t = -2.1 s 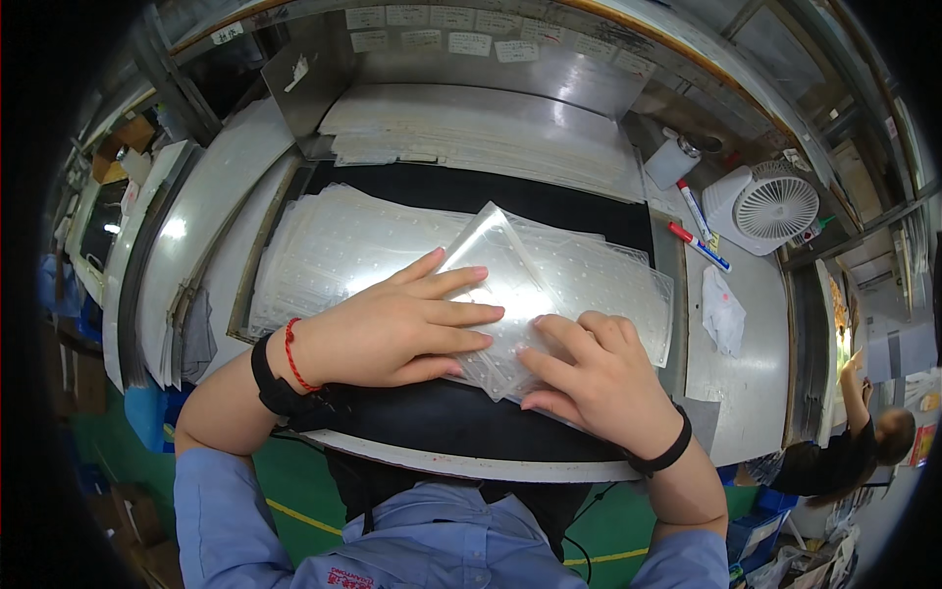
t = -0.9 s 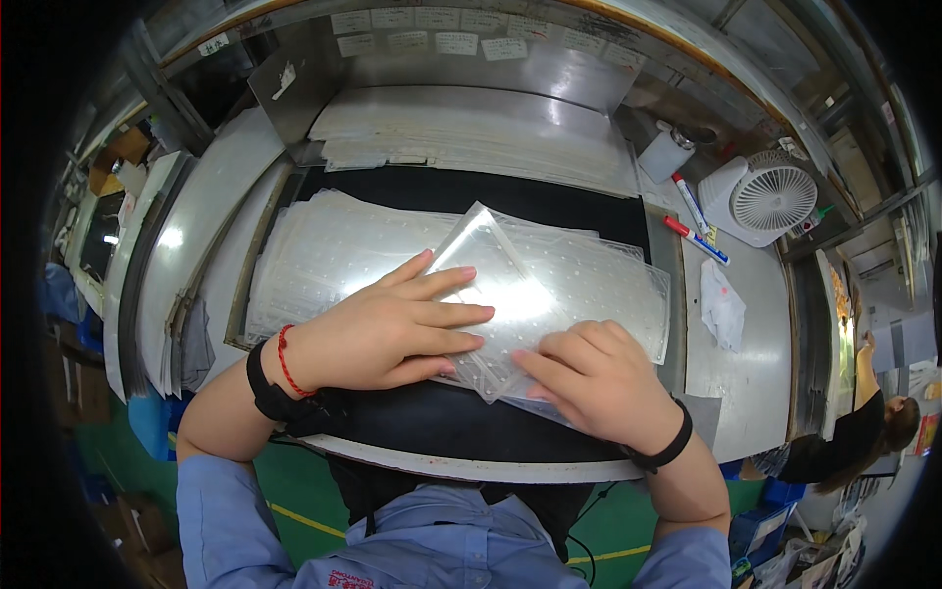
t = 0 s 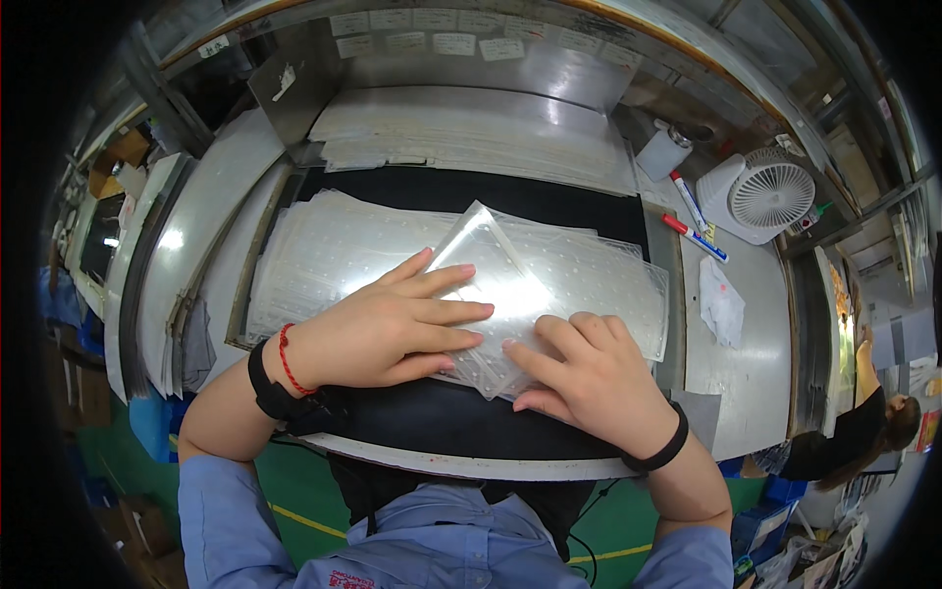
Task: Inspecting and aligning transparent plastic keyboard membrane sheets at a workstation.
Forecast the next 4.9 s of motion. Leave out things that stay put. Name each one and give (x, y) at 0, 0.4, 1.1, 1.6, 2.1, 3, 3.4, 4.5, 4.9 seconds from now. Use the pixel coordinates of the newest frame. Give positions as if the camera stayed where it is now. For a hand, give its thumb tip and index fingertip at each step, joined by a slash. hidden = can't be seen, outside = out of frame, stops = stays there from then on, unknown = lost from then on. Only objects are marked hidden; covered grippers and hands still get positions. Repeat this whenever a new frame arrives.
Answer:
right hand: (528, 405)/(520, 355) (525, 408)/(526, 358) (528, 395)/(522, 342) (531, 429)/(541, 392) (520, 398)/(541, 369) (555, 369)/(544, 349) (556, 372)/(544, 349) (553, 372)/(540, 351) (550, 368)/(536, 347)

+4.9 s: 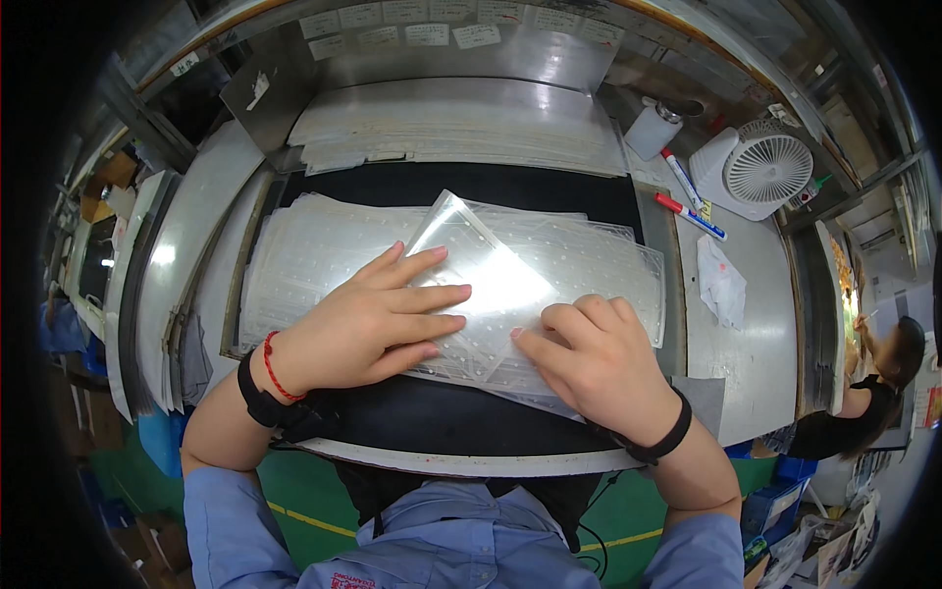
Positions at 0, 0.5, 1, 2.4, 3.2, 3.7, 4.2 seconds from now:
transparent keyboard membrane sheet: (469, 289) (469, 288) (469, 287) (445, 130) (448, 111) stops
transparent keyboard membrane sheet: hidden hidden hidden (453, 283) (444, 276) (456, 264) (467, 225)
left hand: (430, 354)/(456, 327) (431, 355)/(457, 327) (430, 355)/(456, 327) (253, 159)/(276, 150) (303, 198)/(306, 182) (289, 178)/(296, 165) (293, 183)/(307, 179)
right hand: (544, 361)/(526, 341) (536, 373)/(548, 350) (542, 367)/(557, 350) (670, 231)/(666, 225) (618, 292)/(626, 260) (640, 262)/(644, 252) (651, 245)/(656, 230)

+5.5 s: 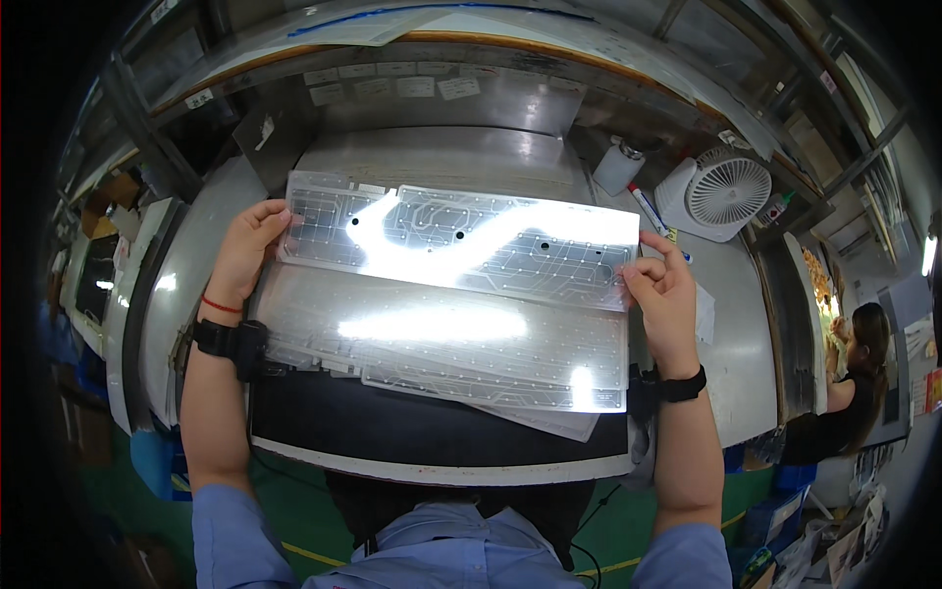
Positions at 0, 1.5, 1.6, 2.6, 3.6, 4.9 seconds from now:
transparent keyboard membrane sheet: (461, 243) (461, 236) (461, 236) (455, 235) (422, 247) (420, 159)
left hand: (285, 210)/(294, 209) (282, 208)/(286, 210) (282, 208)/(286, 210) (283, 209)/(287, 208) (274, 204)/(282, 197) (265, 195)/(280, 185)
right hand: (629, 270)/(634, 248) (613, 278)/(620, 261) (612, 278)/(620, 261) (641, 258)/(631, 243) (652, 276)/(645, 261) (605, 297)/(602, 281)

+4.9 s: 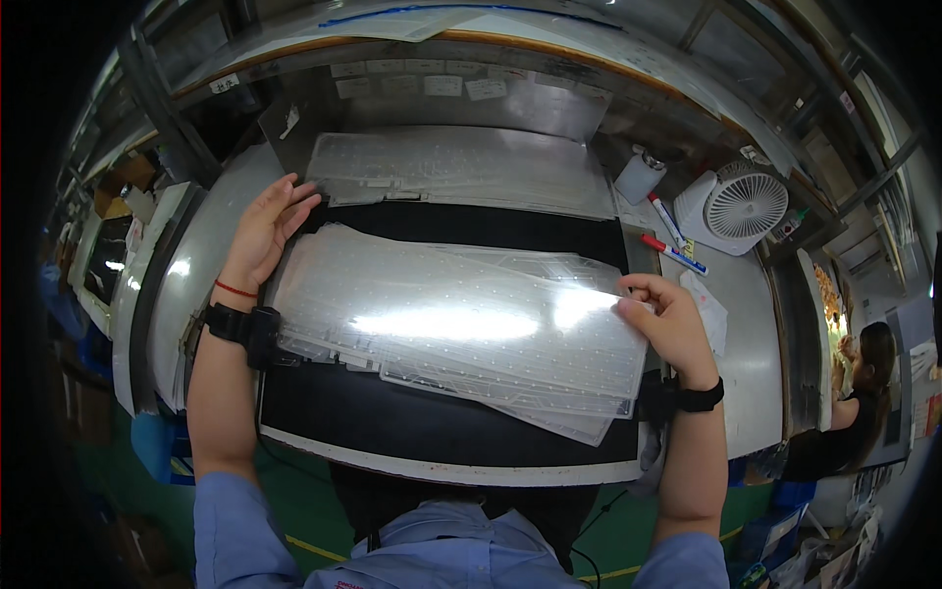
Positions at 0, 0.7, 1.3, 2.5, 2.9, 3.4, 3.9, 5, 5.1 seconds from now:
transparent keyboard membrane sheet: (459, 318) (480, 296) (478, 252) (488, 241) (488, 244) (496, 242) (498, 241) (503, 238) (505, 235)
left hand: (287, 184)/(302, 175) (302, 194)/(326, 193) (311, 205)/(321, 205) (312, 204)/(324, 198) (310, 199)/(328, 199) (317, 235)/(328, 211) (321, 242)/(326, 215) stops
right hand: (624, 304)/(620, 288) (652, 271)/(649, 269) (659, 263)/(650, 263) (662, 269)/(660, 253) (662, 269)/(658, 259) (670, 266)/(668, 257) (673, 266)/(671, 257) (679, 264)/(677, 254) (683, 264)/(680, 253)

